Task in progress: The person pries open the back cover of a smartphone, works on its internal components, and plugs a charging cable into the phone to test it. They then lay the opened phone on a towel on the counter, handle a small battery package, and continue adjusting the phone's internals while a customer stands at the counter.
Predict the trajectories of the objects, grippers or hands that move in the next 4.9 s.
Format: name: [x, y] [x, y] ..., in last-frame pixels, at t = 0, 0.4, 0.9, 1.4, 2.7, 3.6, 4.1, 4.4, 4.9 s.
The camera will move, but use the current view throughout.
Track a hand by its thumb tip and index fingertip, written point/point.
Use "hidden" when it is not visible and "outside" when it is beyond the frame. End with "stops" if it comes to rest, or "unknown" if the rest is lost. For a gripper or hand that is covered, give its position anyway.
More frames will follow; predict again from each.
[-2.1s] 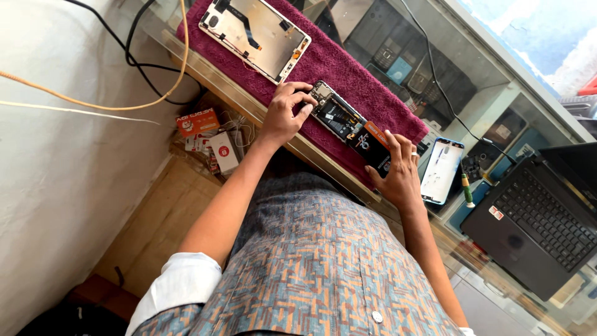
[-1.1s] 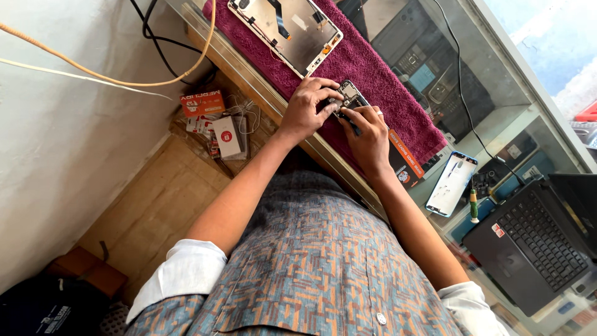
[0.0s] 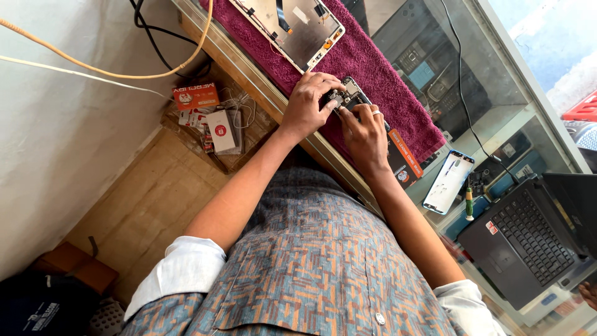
left hand: [335, 101]/[341, 89] [335, 101]/[342, 81] [336, 101]/[343, 79] [335, 101]/[343, 77] [337, 99]/[344, 75] [340, 104]/[346, 79] [339, 103]/[346, 77] [341, 98]/[350, 68] [339, 99]/[350, 69]
right hand: [343, 118]/[342, 108] [342, 118]/[341, 108] [343, 119]/[341, 109] [340, 117]/[342, 114] [342, 123]/[351, 108] [357, 112]/[355, 97] [353, 109]/[354, 106] [347, 110]/[352, 105] [335, 103]/[349, 95]

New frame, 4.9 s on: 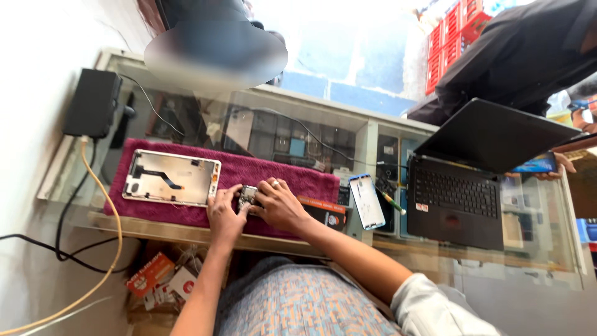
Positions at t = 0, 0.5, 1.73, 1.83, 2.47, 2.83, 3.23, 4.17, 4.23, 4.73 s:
opened smartphone with exposed internals: [262, 199] [261, 201] [265, 197] [266, 197] [273, 201] stops
left hand: [249, 203]/[242, 180] [251, 204]/[242, 183] [249, 198]/[244, 173] [248, 199]/[245, 174] [252, 207]/[248, 178] [253, 204]/[251, 179] [256, 205]/[254, 180] stops
right hand: [246, 208]/[252, 197] [246, 206]/[252, 192] outside outside [275, 242]/[279, 236] [264, 222]/[268, 221] [258, 220]/[258, 216] stops

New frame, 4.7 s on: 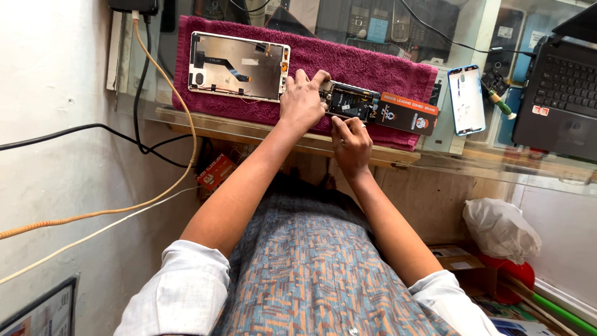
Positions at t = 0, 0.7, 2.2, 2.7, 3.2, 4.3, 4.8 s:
left hand: [325, 107]/[328, 78] [325, 106]/[328, 76] [324, 107]/[326, 78] [325, 107]/[326, 76] [323, 108]/[324, 71] [402, 138]/[403, 133] [512, 174]/[523, 165]
right hand: [332, 119]/[332, 113] [332, 117]/[332, 111] [331, 118]/[332, 108] [331, 116]/[332, 108] [355, 152]/[356, 147] [431, 155]/[431, 151] [427, 161]/[433, 159]

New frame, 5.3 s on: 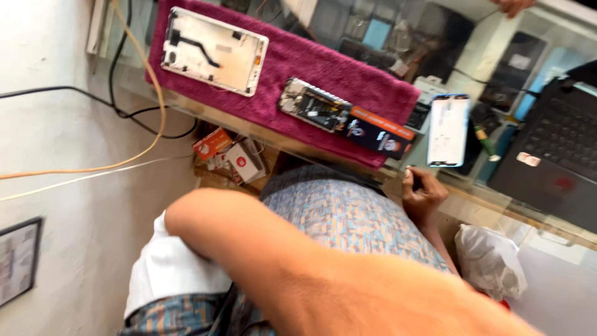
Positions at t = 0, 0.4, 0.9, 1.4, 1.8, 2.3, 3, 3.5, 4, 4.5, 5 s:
right hand: [409, 171]/[411, 169] [382, 164]/[382, 163] [378, 167]/[379, 165] [378, 168]/[377, 164] [379, 170]/[380, 163] [379, 168]/[382, 160] [365, 143]/[397, 118] [378, 144]/[408, 125] [340, 137]/[373, 108] [387, 157]/[404, 142] [402, 159]/[402, 157]

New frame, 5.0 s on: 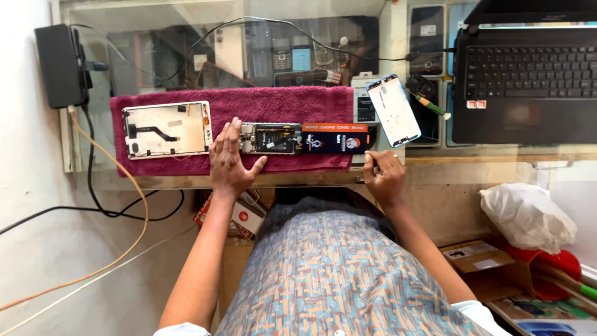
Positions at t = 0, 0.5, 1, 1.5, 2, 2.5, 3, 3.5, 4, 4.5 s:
right hand: [367, 151]/[366, 150] [376, 147]/[385, 136] [378, 135]/[416, 109] [401, 131]/[425, 119] [451, 129]/[432, 139] [438, 123]/[426, 135] [423, 125]/[416, 138] [412, 190]/[418, 190] [407, 220]/[413, 197] [401, 219]/[404, 183]

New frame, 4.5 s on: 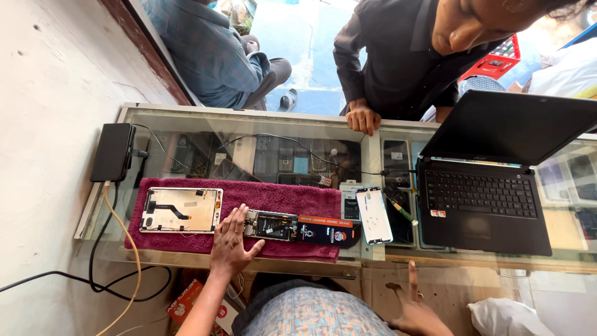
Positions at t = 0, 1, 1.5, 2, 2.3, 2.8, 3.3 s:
right hand: [387, 321]/[388, 282] [394, 316]/[405, 302] [389, 319]/[401, 316] [386, 315]/[397, 312] [380, 320]/[394, 310] [380, 320]/[397, 314] [382, 321]/[397, 315]

